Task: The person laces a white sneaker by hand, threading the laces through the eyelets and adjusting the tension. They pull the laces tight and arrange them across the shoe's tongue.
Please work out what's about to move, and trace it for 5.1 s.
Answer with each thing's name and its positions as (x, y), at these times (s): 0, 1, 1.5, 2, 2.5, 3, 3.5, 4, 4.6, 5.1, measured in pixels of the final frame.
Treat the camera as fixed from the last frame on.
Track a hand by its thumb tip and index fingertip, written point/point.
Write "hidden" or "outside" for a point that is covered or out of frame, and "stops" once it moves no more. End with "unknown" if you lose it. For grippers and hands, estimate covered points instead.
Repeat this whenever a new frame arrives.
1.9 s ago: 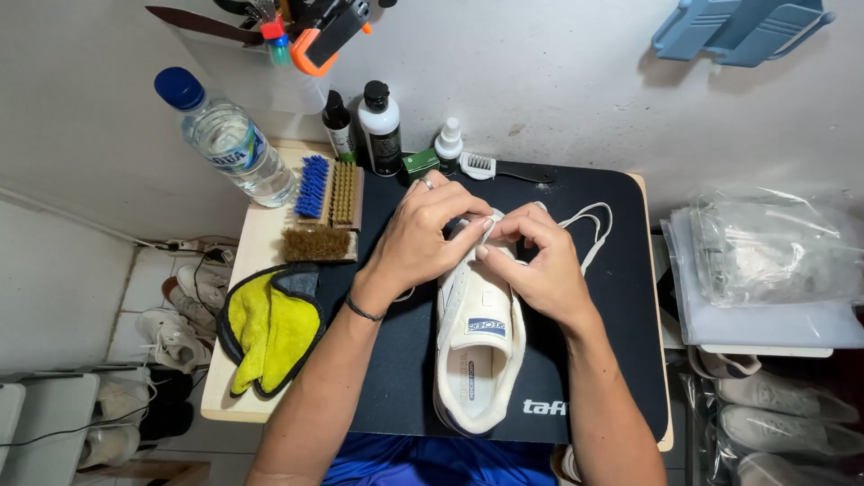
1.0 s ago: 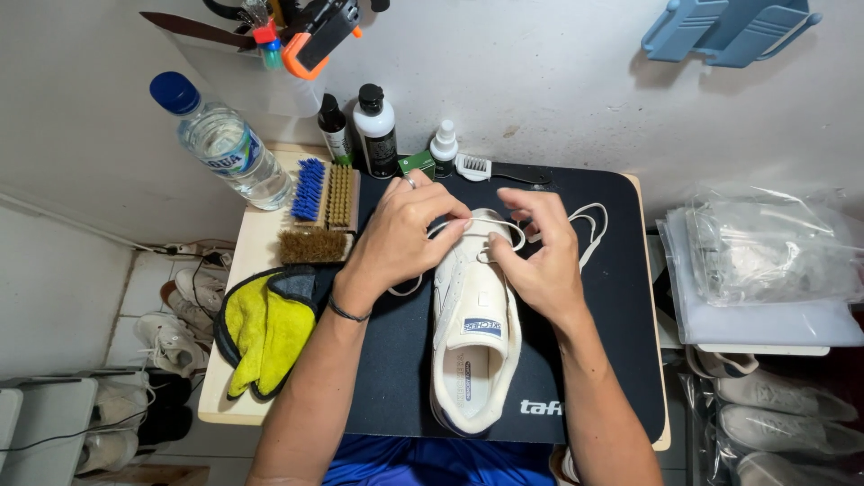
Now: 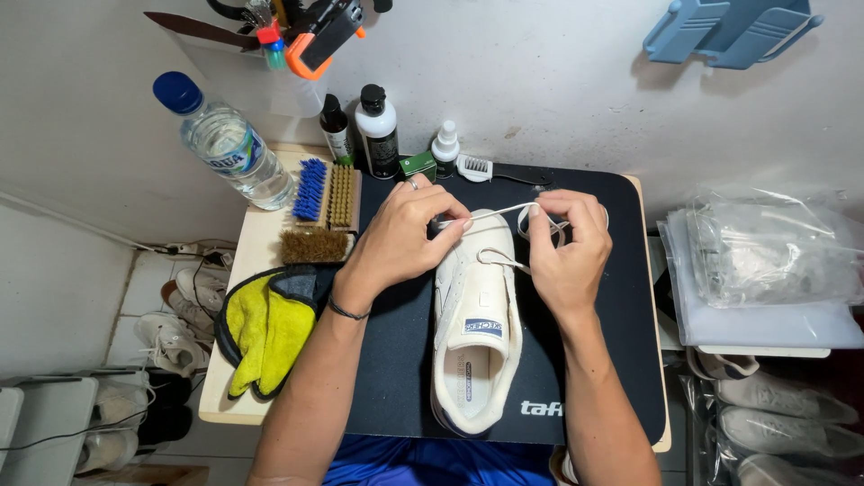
white shoelace: (505, 212) (499, 228) (492, 227) (499, 204) (497, 209) (493, 208) (499, 207) (505, 208) stops
left hand: (468, 223)/(463, 225) (460, 259)/(455, 263) (454, 269)/(444, 267) (449, 246)/(443, 237) (452, 256)/(447, 242) (444, 251)/(437, 236) (454, 254)/(444, 242) (456, 257)/(454, 249) (456, 263)/(447, 264) (456, 261)/(447, 264)
right hand: (538, 206)/(537, 207) (526, 209)/(527, 210) (523, 208)/(524, 206) (480, 265)/(478, 267) (475, 271)/(472, 275) (477, 279)/(461, 274) (479, 281)/(461, 273) (485, 277)/(472, 273) (486, 275)/(474, 277) (489, 281)/(474, 282)

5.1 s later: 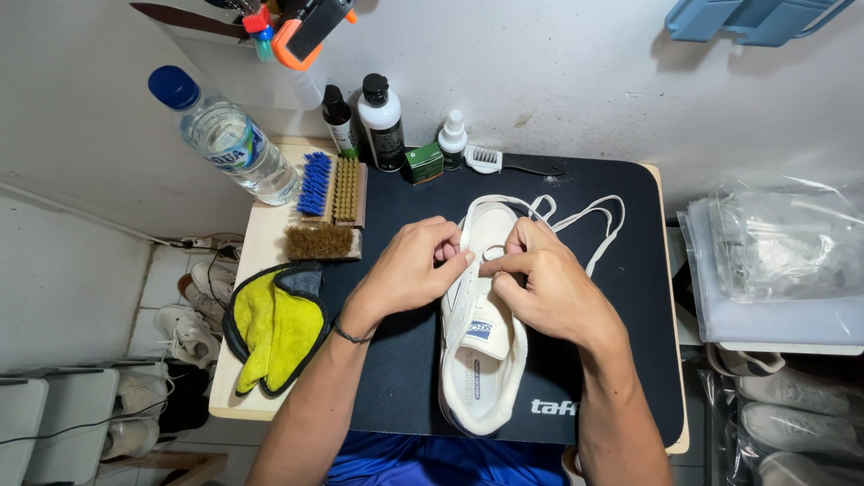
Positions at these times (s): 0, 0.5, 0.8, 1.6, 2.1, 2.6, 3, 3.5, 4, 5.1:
white sneaker: (483, 319) (484, 316) (480, 318) (465, 322) (461, 324) (464, 322) stops
white shoelace: (517, 203) (524, 206) (524, 206) (519, 218) (517, 221) (520, 220) (524, 225) (526, 215) (529, 223) (525, 214)
left hand: (464, 259)/(455, 262) (498, 336)/(461, 221) (457, 314)/(464, 245) (432, 304)/(446, 248) (430, 306)/(443, 246) (430, 304)/(443, 243) (438, 309)/(451, 249) (465, 215)/(457, 189) (499, 245)/(506, 190) (454, 297)/(455, 223)
right hand: (499, 280)/(484, 280) (498, 286)/(480, 273) (486, 286)/(481, 278) (471, 287)/(471, 275) (473, 279)/(473, 278) (470, 272)/(472, 273) (472, 280)/(481, 290) stops

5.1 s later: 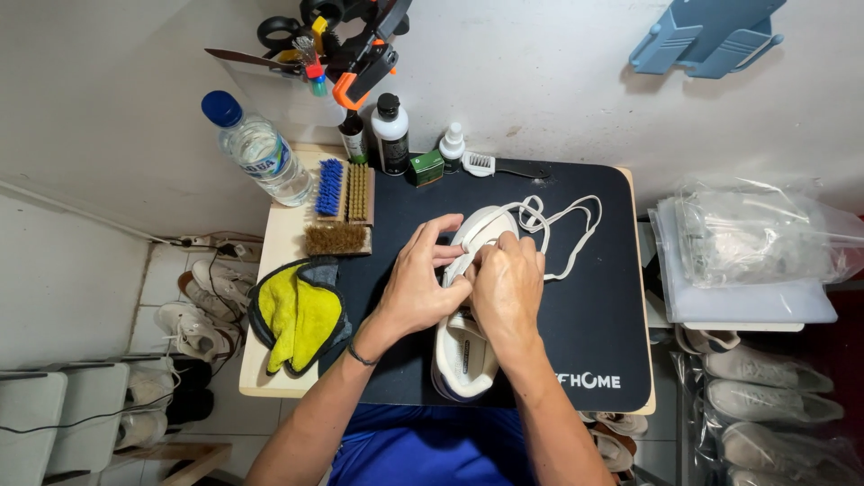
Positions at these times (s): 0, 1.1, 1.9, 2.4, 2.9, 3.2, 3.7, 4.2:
white sneaker: (471, 305) (488, 312) stops
white shoelace: (518, 211) (522, 237) (534, 233) (517, 235) (503, 271) (507, 284) (523, 287) (492, 273)
left hand: (461, 280)/(461, 219) (477, 284)/(485, 257) (489, 295)/(493, 299) (484, 322)/(493, 323) (493, 293)/(503, 273) (466, 286)/(466, 255) (461, 282)/(458, 253) (472, 299)/(459, 236)
right hand: (476, 272)/(481, 270) (530, 263)/(519, 285) (513, 274)/(517, 263) (507, 272)/(507, 268) (480, 286)/(491, 286) (492, 290)/(494, 299) (546, 299)/(540, 310) (485, 295)/(497, 286)

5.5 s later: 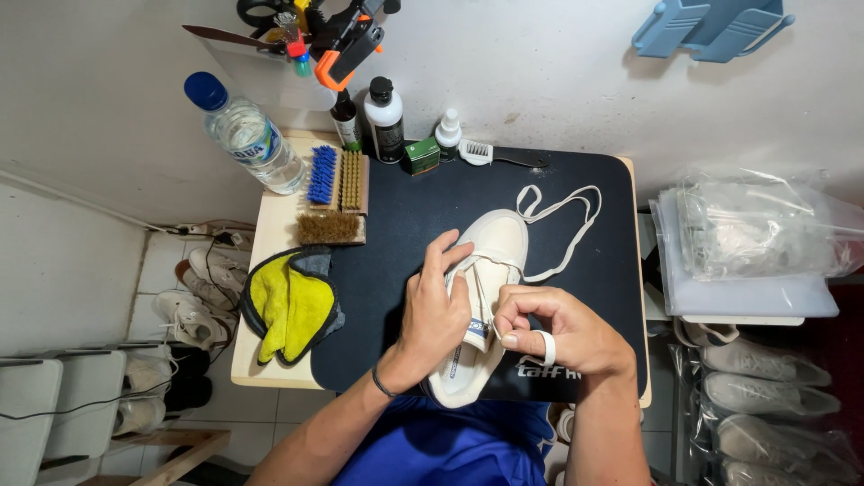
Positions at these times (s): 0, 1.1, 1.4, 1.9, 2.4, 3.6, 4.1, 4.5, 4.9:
white sneaker: (481, 306) (468, 294) (468, 294) (469, 294) (476, 292) (482, 259) (471, 263) (466, 262) (462, 271)
white shoelace: (491, 286) (486, 261) (473, 314) (423, 290) (448, 281) (525, 239) (514, 237) (516, 251) (507, 252)
left hand: (455, 282)/(457, 234) (408, 266)/(431, 277) (409, 336)/(420, 361) (386, 344)/(348, 374) (428, 302)/(417, 290) (413, 247)/(406, 251) (391, 257)/(376, 263) (389, 287)/(372, 292) (383, 250)/(373, 255)
right hand: (492, 338)/(519, 341) (528, 257)/(524, 259) (532, 325)/(509, 279) (495, 218)/(484, 199) (514, 206)/(513, 197) (563, 261)/(577, 263) (531, 284)/(534, 298) (535, 202)/(528, 203) (548, 242)/(548, 242)

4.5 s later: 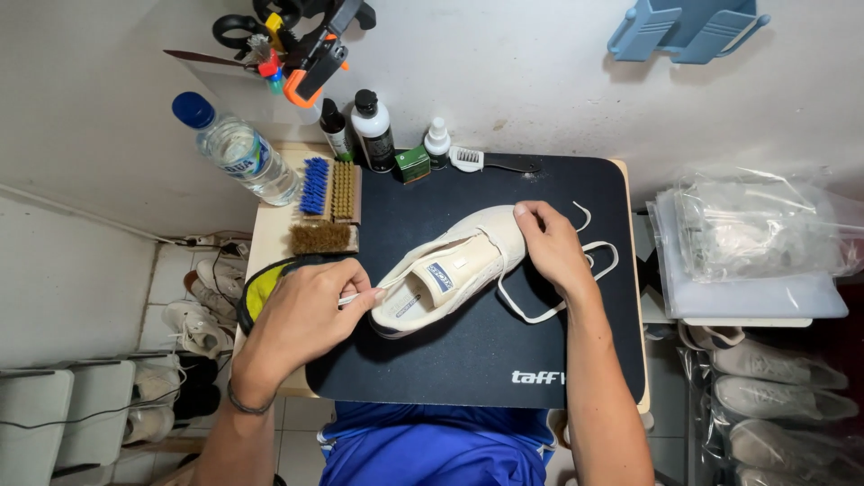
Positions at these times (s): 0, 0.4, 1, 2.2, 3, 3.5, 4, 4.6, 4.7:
white sneaker: (455, 269) (450, 278) (456, 281) (463, 286) (457, 287) stops
white shoelace: (498, 257) (490, 258) (484, 257) (493, 271) (487, 255) (491, 253) (484, 236) stops
left hand: (373, 295)/(356, 301) (366, 260)/(357, 265) (460, 266)/(461, 255) (487, 259)/(488, 253) (477, 260)/(472, 259) stops
right hand: (519, 207)/(515, 208) (534, 247)/(535, 246) (495, 267)/(502, 275) (496, 282)/(504, 287) (492, 260)/(497, 267) (505, 234)/(507, 246) (487, 236)/(498, 242) (490, 255)/(505, 250) (496, 255)/(507, 256)

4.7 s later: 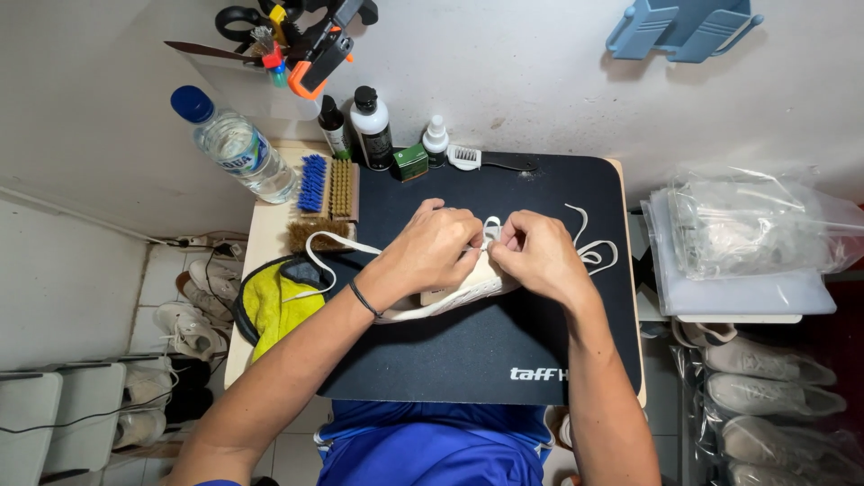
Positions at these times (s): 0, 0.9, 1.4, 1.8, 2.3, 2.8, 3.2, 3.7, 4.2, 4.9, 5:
white shoelace: (490, 234) (493, 244) (487, 247) (491, 249) (491, 259) (493, 257) (494, 255) (493, 255) (491, 263) (490, 266) (478, 265)
left hand: (475, 253)/(472, 251) (447, 272)/(447, 270) (433, 267)/(434, 266) (432, 273)/(431, 269) (395, 282)/(386, 280) (420, 265)/(415, 264) (446, 269)/(443, 270) (443, 270)/(438, 274) (396, 271)/(382, 275) (401, 249)/(371, 255) (395, 250)/(365, 259)
right hand: (496, 252)/(507, 253) (496, 258)/(503, 260) (501, 265)/(499, 255) (503, 267)/(490, 246) (498, 266)/(490, 253) (500, 264)/(486, 250) (503, 254)/(488, 248) (501, 258)/(488, 253) (501, 257)/(490, 252) (494, 279)/(502, 269) (482, 274)/(485, 252)

